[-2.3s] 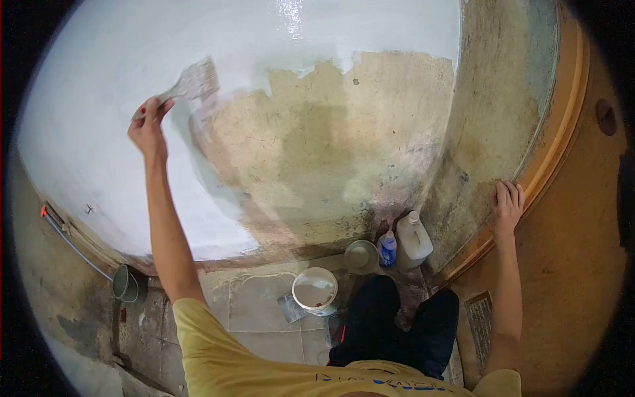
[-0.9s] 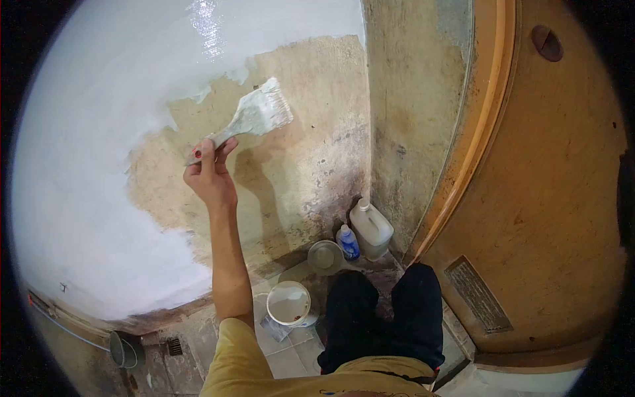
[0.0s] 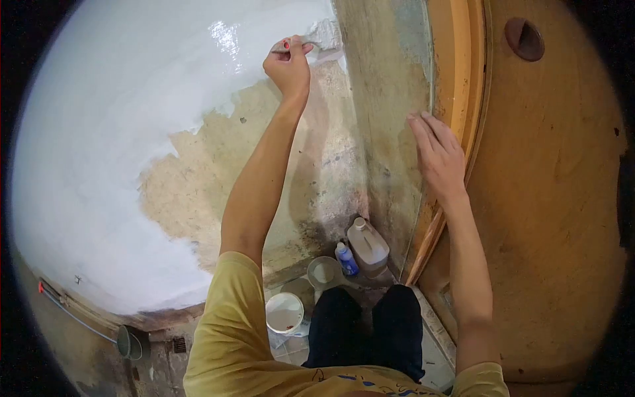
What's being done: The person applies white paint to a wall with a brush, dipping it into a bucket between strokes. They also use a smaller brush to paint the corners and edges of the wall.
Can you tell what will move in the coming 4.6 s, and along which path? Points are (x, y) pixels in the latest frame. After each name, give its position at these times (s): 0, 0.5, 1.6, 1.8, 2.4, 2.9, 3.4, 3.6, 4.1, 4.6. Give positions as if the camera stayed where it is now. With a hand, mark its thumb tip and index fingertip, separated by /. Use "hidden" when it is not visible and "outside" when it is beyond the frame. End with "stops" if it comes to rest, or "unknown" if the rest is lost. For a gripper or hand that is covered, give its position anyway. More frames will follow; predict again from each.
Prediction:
wide paint brush coated in white paint: (313, 39) (290, 44) (91, 198) (102, 188) (286, 41) (260, 44) (122, 136) (88, 189) (165, 106) (278, 33)
left hand: (296, 34)/(298, 41) (269, 39)/(270, 48) (77, 218)/(80, 217) (83, 209)/(85, 207) (262, 41)/(263, 45) (233, 46)/(235, 48) (98, 150)/(102, 148) (72, 209)/(74, 206) (134, 121)/(137, 121) (254, 29)/(260, 34)

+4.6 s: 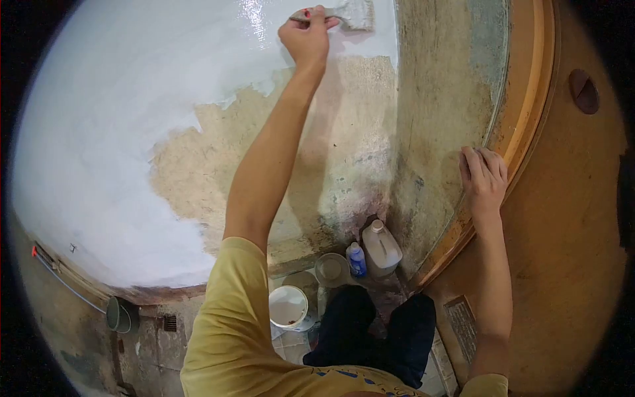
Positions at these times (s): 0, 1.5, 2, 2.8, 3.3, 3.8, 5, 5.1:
wide paint brush coated in white paint: (342, 15) (207, 245) (261, 314) (269, 310) (255, 322) (246, 245) (216, 47) (199, 45)
left hand: (317, 5)/(322, 12) (188, 256)/(191, 256) (245, 315)/(251, 318) (255, 309)/(261, 312) (238, 328)/(242, 330) (215, 259)/(221, 265) (185, 56)/(190, 56) (165, 63)/(170, 64)
right hand: (467, 154)/(469, 148) (463, 156)/(464, 147) (463, 155)/(465, 147) (461, 179)/(463, 169) (457, 172)/(460, 164) stops

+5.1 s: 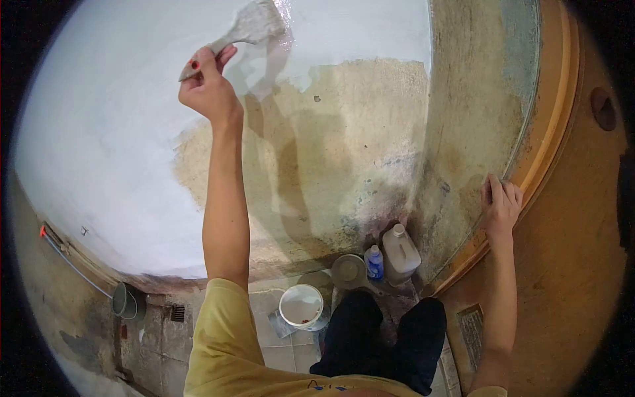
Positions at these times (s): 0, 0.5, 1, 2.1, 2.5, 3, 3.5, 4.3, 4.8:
wide paint brush coated in white paint: (241, 32) (232, 59) (314, 70) (461, 102) (448, 101) (447, 100) (430, 105) (378, 75) (375, 54)
left hand: (205, 47)/(210, 48) (188, 80)/(194, 84) (277, 82)/(288, 84) (417, 117)/(424, 115) (415, 123)/(420, 119) (416, 127)/(424, 121) (404, 135)/(413, 128) (347, 86)/(351, 95) (333, 74)/(345, 72)

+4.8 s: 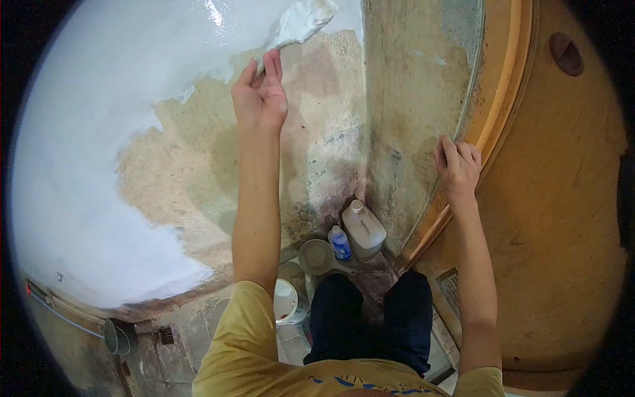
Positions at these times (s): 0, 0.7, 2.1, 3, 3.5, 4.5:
wide paint brush coated in white paint: (295, 28) (306, 45) (181, 25) (109, 195) (264, 187) outside
left hand: (250, 58)/(264, 54) (271, 76)/(281, 66) (154, 28)/(156, 32) (83, 218)/(88, 217) (226, 184)/(233, 190) outside

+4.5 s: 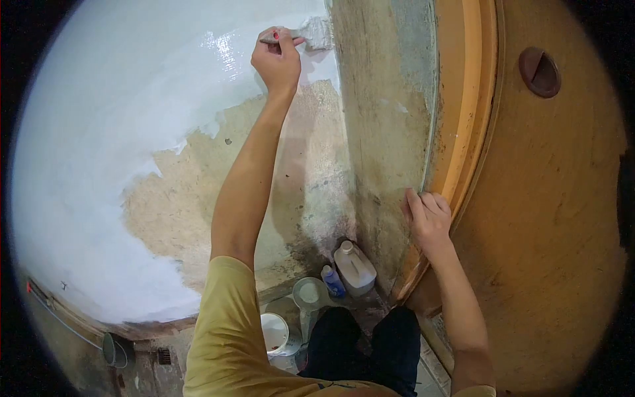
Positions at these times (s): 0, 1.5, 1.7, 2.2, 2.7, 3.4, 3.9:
wide paint brush coated in white paint: (307, 35) (282, 60) (288, 56) (297, 57) (254, 69) (180, 329) (212, 318)
left hand: (286, 26)/(286, 26) (262, 53)/(265, 52) (270, 50)/(271, 49) (283, 47)/(284, 47) (232, 63)/(236, 62) (171, 351)/(174, 346) (220, 341)/(221, 336)
right hand: (411, 198)/(411, 188) (407, 192)/(406, 187) (408, 192)/(406, 185) (407, 192)/(406, 186) (407, 192)/(405, 187) (404, 202)/(402, 198) (320, 260)/(322, 257)

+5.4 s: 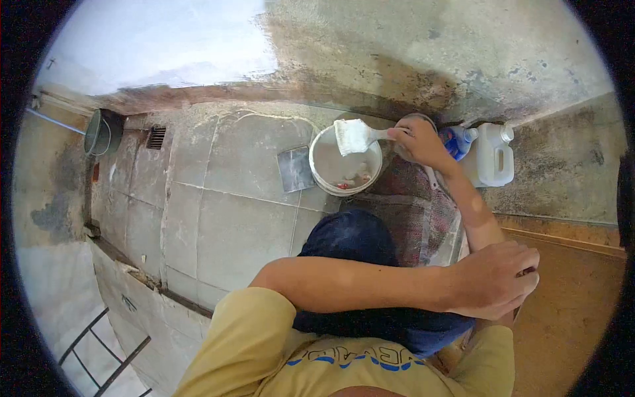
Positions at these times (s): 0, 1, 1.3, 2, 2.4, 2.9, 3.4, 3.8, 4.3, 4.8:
wide paint brush coated in white paint: (364, 135) (371, 144) (393, 109) (356, 105) (328, 158) (328, 163) (322, 170) (319, 172) (314, 185) (287, 216)
left hand: (520, 295)/(530, 281) (433, 242)/(409, 240) (405, 175)/(379, 175) (353, 141)/(354, 144) (318, 182)/(318, 187) (318, 182)/(317, 195) (311, 189)/(310, 201) (308, 193)/(307, 203) (302, 204)/(301, 217) (272, 234)/(273, 248)
right hand: (389, 129)/(396, 132) (400, 156)/(398, 172) (416, 140)/(403, 162) (389, 133)/(383, 163) (389, 146)/(388, 149) (375, 165)/(373, 156) (365, 193)/(370, 157) (374, 151)/(370, 152) (368, 150)/(365, 155) (370, 151)/(367, 159)

